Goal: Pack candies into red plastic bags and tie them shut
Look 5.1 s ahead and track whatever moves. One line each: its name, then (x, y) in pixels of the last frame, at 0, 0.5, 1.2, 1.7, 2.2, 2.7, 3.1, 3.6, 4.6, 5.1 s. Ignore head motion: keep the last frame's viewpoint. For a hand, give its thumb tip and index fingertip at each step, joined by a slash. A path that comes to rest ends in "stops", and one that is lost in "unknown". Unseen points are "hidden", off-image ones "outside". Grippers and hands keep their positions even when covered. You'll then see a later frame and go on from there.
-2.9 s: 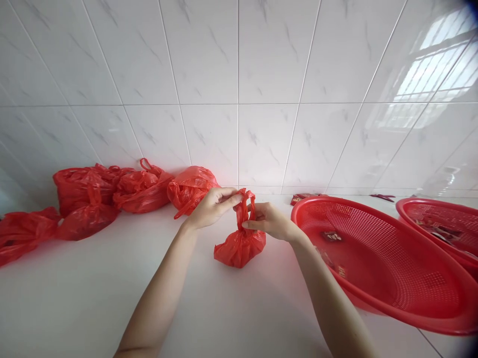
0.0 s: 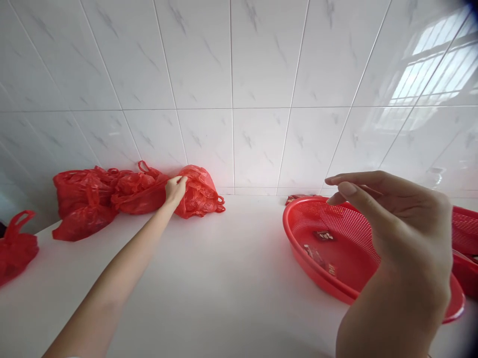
thin red plastic bag with handles: (197, 199) (191, 199) (231, 205) (236, 208) (232, 227) (240, 241) (239, 234) (233, 236) (235, 234) (242, 238)
left hand: (187, 179)/(187, 185) (181, 176)/(180, 181) (219, 187)/(221, 197) (209, 188)/(209, 199) (230, 218)/(230, 208) (240, 232)/(247, 223) (234, 224)/(243, 203) (216, 225)/(227, 230) (211, 229)/(218, 225) (215, 229)/(222, 223)
right hand: (341, 187)/(337, 183) (299, 195)/(296, 194) (259, 200)/(259, 200) (273, 184)/(271, 196) (251, 213)/(254, 204) (264, 222)/(247, 208) (264, 221)/(240, 196) (257, 226)/(240, 224) (243, 235)/(237, 224) (342, 271)/(312, 229)

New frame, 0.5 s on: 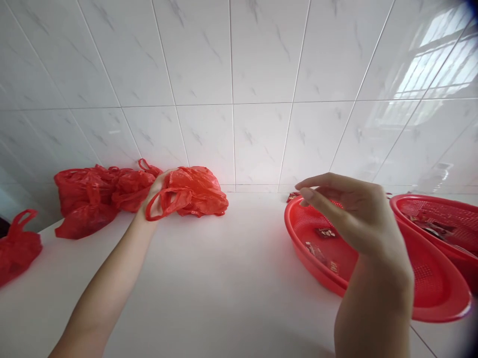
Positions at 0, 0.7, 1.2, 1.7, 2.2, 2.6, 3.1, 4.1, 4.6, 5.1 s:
thin red plastic bag with handles: (191, 196) (231, 202) (237, 205) (232, 224) (241, 238) (240, 231) (234, 233) (236, 232) (243, 235) (246, 245)
handful of wrapped candies: (323, 248) (323, 248) (323, 248) (323, 248) (323, 248) (323, 248) (323, 248) (323, 248) (323, 248) (308, 242)
left hand: (181, 173)/(180, 178) (219, 184)/(221, 194) (209, 185)/(210, 197) (231, 215)/(231, 205) (242, 229)/(248, 220) (236, 221)/(244, 200) (217, 222)/(228, 227) (212, 227)/(219, 222) (216, 226)/(223, 220) (217, 228)/(224, 222)
right hand: (302, 192)/(298, 191) (260, 197)/(260, 197) (275, 181)/(273, 193) (252, 210)/(255, 202) (265, 219)/(248, 205) (265, 218)/(241, 193) (258, 223)/(241, 222) (244, 233)/(238, 221) (345, 268)/(314, 226) (328, 262)/(305, 244)

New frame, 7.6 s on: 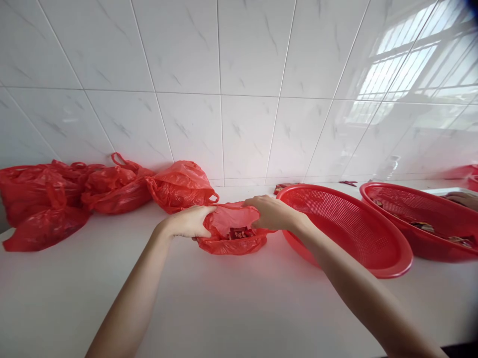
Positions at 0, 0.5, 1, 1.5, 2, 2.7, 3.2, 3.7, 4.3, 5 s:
thin red plastic bag with handles: (232, 232) (232, 229) (230, 229) (230, 227) (232, 226) (230, 235) (231, 242) (223, 236) (222, 211) (229, 209)
left hand: (206, 235)/(222, 216) (217, 223)/(215, 200) (209, 240)/(213, 216) (206, 239)/(204, 230) (212, 228)/(193, 231) (186, 169)/(182, 193) (239, 199)/(220, 193) (220, 181)/(207, 179) (171, 174)/(162, 165) (202, 192)/(174, 161)
right hand: (257, 224)/(243, 207) (253, 258)/(249, 202) (253, 187)/(263, 200) (257, 175)/(254, 179) (264, 175)/(259, 176) (263, 181)/(255, 175) (240, 209)/(220, 189) (229, 224)/(219, 191) (243, 182)/(246, 194) (248, 177)/(246, 184)

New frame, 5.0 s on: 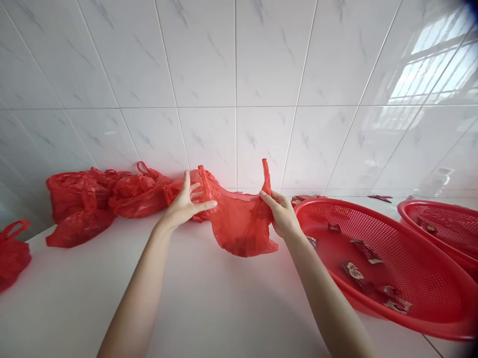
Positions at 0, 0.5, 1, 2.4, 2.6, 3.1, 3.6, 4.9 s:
thin red plastic bag with handles: (240, 224) (233, 220) (230, 226) (230, 245) (232, 245) (234, 244) (237, 250) (235, 249)
left hand: (213, 203)/(189, 171) (205, 190)/(205, 193) (211, 193)/(212, 194) (215, 204)/(217, 206) (220, 203)/(225, 203) (224, 198)/(228, 198) (236, 207)/(237, 210) (231, 205)/(231, 216)
right hand: (262, 191)/(259, 198) (267, 190)/(267, 200) (266, 189)/(258, 194) (253, 197)/(259, 212) (253, 197)/(258, 211) (252, 197)/(249, 211) (239, 206)/(246, 223) (239, 218)/(237, 223)

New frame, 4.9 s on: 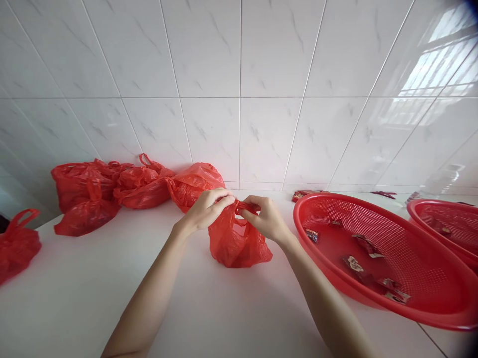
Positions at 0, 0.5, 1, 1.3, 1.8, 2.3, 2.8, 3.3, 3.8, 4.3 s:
thin red plastic bag with handles: (238, 240) (239, 239) (238, 240) (237, 240) (238, 238) (238, 241) (238, 235) (243, 246) (231, 237) (224, 241)
left hand: (234, 197)/(234, 208) (238, 217)/(243, 206) (238, 209)/(241, 213) (233, 204)/(239, 210) (226, 205)/(234, 204) (222, 206)/(228, 207) (220, 194)/(225, 189) (249, 218)/(250, 197) (237, 195)/(233, 204) (211, 179)/(211, 183)
right hand: (242, 210)/(240, 215) (244, 207)/(244, 215) (238, 210)/(242, 204) (242, 204)/(240, 205) (253, 220)/(246, 221) (266, 253)/(262, 264) (259, 220)/(258, 222) (249, 204)/(252, 208) (246, 261)/(230, 230) (243, 255)/(243, 254)

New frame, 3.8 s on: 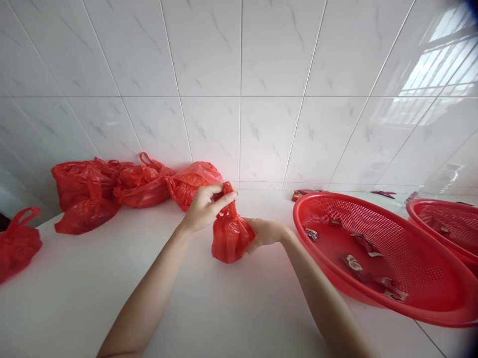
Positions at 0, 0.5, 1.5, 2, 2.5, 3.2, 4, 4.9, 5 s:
thin red plastic bag with handles: (231, 236) (224, 240) (235, 233) (239, 228) (233, 232) (239, 232) (239, 234) (241, 240) (241, 240)
left hand: (237, 193)/(233, 203) (211, 178)/(212, 182) (235, 201)/(242, 206) (228, 187)/(232, 197) unknown
right hand: (245, 260)/(230, 229) (242, 253)/(243, 253) (237, 217)/(235, 205) (239, 213)/(236, 215) (237, 231)/(235, 233) (245, 208)/(241, 215) (238, 212)/(240, 218) (238, 224)/(242, 225) (238, 223)/(240, 220)

